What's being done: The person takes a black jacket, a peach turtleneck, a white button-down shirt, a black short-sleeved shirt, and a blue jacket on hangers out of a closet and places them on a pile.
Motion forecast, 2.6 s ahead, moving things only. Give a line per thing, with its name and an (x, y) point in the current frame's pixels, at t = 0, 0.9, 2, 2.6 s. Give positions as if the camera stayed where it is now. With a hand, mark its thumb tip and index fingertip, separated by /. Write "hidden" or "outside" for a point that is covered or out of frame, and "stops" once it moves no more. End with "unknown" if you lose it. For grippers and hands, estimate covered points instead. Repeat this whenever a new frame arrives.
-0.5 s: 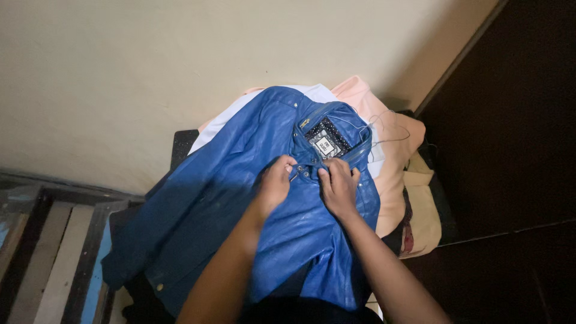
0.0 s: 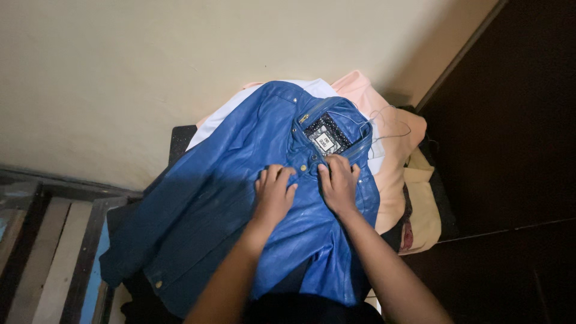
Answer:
left hand: (296, 187)/(293, 172) (224, 205)/(220, 205) (187, 277)/(164, 257) (159, 252)/(159, 251)

